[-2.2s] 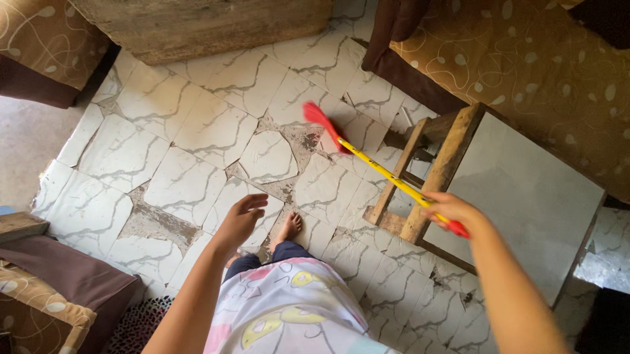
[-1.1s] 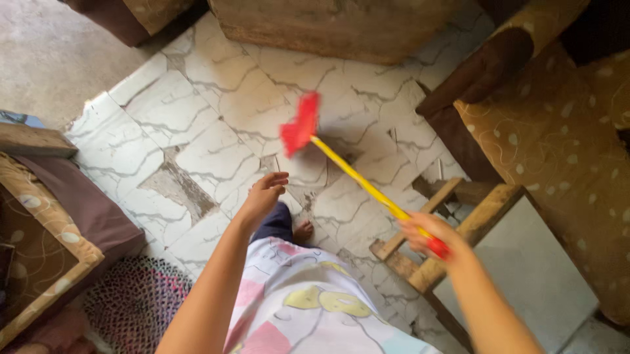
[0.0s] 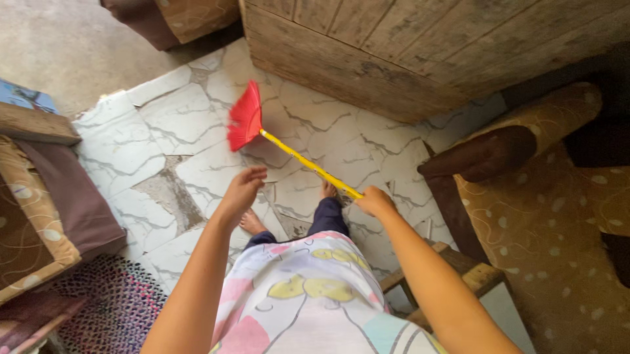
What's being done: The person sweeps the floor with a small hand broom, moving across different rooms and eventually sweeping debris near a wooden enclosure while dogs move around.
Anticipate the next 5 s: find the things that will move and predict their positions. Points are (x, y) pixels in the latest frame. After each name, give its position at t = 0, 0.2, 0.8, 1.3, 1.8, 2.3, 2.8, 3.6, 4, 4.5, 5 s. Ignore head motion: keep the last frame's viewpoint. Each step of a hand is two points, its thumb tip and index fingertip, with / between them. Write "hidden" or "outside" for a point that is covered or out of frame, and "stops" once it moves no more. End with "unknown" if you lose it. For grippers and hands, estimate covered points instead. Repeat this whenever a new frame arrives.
red broom with yellow handle: (293, 154) (361, 170) (397, 138) (244, 98) (208, 104) (276, 152) (170, 72) (254, 174) (134, 94) (251, 309) (122, 124)
left hand: (261, 184)/(266, 169) (302, 162)/(305, 150) (289, 174)/(287, 162) (223, 190)/(216, 180) (245, 202)/(235, 199) (272, 183)/(259, 183) (318, 210)/(306, 210) (313, 227)/(300, 227) (293, 256)/(282, 254) (242, 312)/(233, 307) (233, 325)/(226, 317)
right hand: (360, 203)/(363, 202) (429, 230)/(437, 237) (443, 155)/(453, 154) (296, 95)/(299, 92) (272, 127)/(279, 124) (283, 112)/(282, 102) (229, 84)/(230, 83) (250, 131)/(257, 138) (197, 106)/(201, 106) (252, 268)/(250, 271) (173, 131)/(174, 130)

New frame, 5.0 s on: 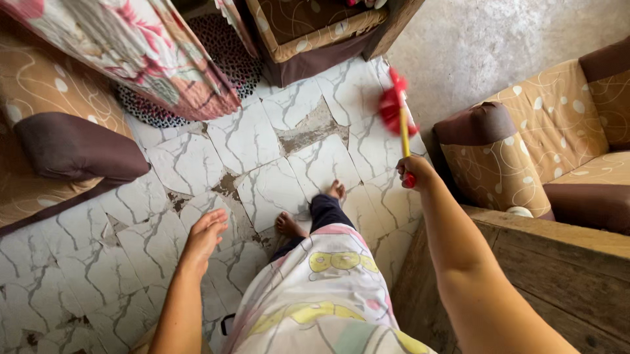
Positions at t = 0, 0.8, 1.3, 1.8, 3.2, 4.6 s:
red broom with yellow handle: (404, 128) (236, 130) (449, 73) (422, 138) (481, 141) (497, 170)
left hand: (221, 222)/(225, 210) (229, 194)/(229, 184) (301, 115)/(303, 108) (379, 82)/(381, 79) (457, 5)/(458, 15) (488, 28)/(485, 34)
right hand: (395, 166)/(396, 167) (269, 142)/(270, 143) (434, 122)/(434, 125) (438, 162)/(435, 165) (448, 174)/(444, 179) (479, 176)/(477, 184)

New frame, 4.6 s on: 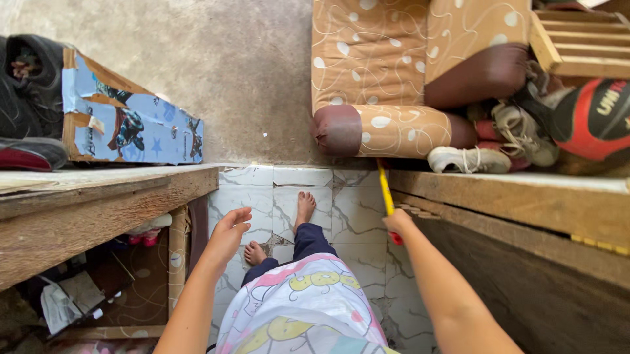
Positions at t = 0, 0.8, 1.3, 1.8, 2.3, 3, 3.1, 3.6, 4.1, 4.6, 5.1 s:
red broom with yellow handle: (386, 192) (299, 147) (236, 111) (222, 102) (242, 79) (236, 89) (224, 100) (234, 85) (209, 32) (262, 37) (152, 20)
left hand: (247, 226)/(249, 211) (228, 202)/(231, 188) (195, 175)/(200, 163) (187, 171)/(191, 158) (189, 133)/(185, 128) (213, 131)/(208, 127) (212, 125)/(206, 122) (205, 118)/(199, 115) (198, 96)/(195, 92) (170, 74)/(167, 67) (173, 71)/(174, 65)
right hand: (382, 220)/(388, 219) (313, 183)/(316, 187) (263, 148)/(264, 151) (230, 107)/(230, 109) (283, 80)/(288, 89) (274, 82)/(273, 89) (255, 81)/(255, 88) (268, 64)/(268, 73) (257, 28)/(268, 30) (297, 18)/(300, 15) (197, 27)/(208, 30)

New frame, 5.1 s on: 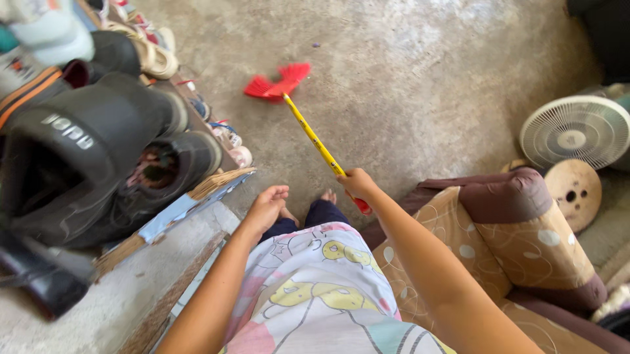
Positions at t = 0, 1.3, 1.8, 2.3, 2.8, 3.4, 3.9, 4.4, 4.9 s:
red broom with yellow handle: (310, 133) (332, 66) (476, 147) (324, 13) (465, 20) (515, 96) outside (595, 129) outside
left hand: (281, 202)/(287, 189) (310, 155)/(311, 143) (312, 101)/(314, 99) (272, 45)/(272, 44) (326, 27)/(326, 28) outside/(383, 1) (433, 7)/(427, 13) (459, 3)/(457, 10) outside
right hand: (338, 178)/(342, 185) (364, 116)/(363, 120) (490, 182)/(496, 185) (338, 57)/(340, 59) (507, 73)/(508, 74) (512, 120)/(511, 124) (505, 64)/(496, 65) (586, 147)/(590, 151) outside

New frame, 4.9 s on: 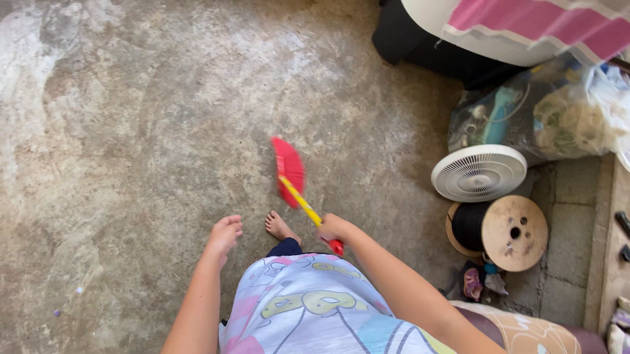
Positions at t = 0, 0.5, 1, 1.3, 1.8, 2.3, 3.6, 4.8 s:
red broom with yellow handle: (301, 202) (364, 169) (423, 144) (423, 62) (299, 63) outside outside outside
left hand: (241, 226)/(240, 219) (259, 195)/(262, 190) (272, 143)/(272, 141) (277, 110)/(275, 110) (269, 143)/(267, 143) (239, 97)/(239, 96) (212, 22)/(214, 26) (212, 32)/(214, 36)
right hand: (326, 236)/(327, 237) (391, 242)/(391, 236) (425, 157)/(436, 157) (411, 93)/(413, 90) (342, 90)/(343, 89) (393, 8)/(393, 3) outside outside

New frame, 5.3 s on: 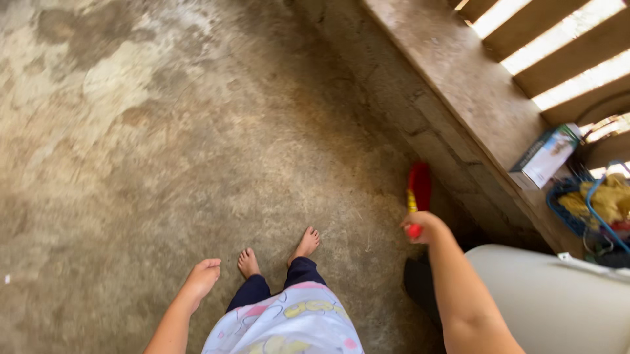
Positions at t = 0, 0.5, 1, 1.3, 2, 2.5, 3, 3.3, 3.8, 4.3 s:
red broom with yellow handle: (413, 200) (256, 183) (403, 222) (395, 199) (149, 152) (314, 145) (293, 87) outside (82, 48) (124, 60)
left hand: (219, 269)/(221, 262) (237, 271)/(240, 262) (219, 229)/(225, 221) (181, 242)/(188, 232) (159, 228)/(165, 221) (156, 223)/(162, 217) (119, 169)/(125, 163) (111, 185)/(117, 177) (121, 189)/(126, 185) (97, 209)/(105, 203)
right hand: (402, 224)/(407, 223) (289, 226)/(295, 223) (393, 257)/(399, 259) (381, 206)/(384, 209) (198, 176)/(194, 183) (337, 182)/(336, 192) (305, 74)/(305, 75) (243, 6)/(248, 8) (130, 71)/(136, 73) (165, 89)/(165, 83)

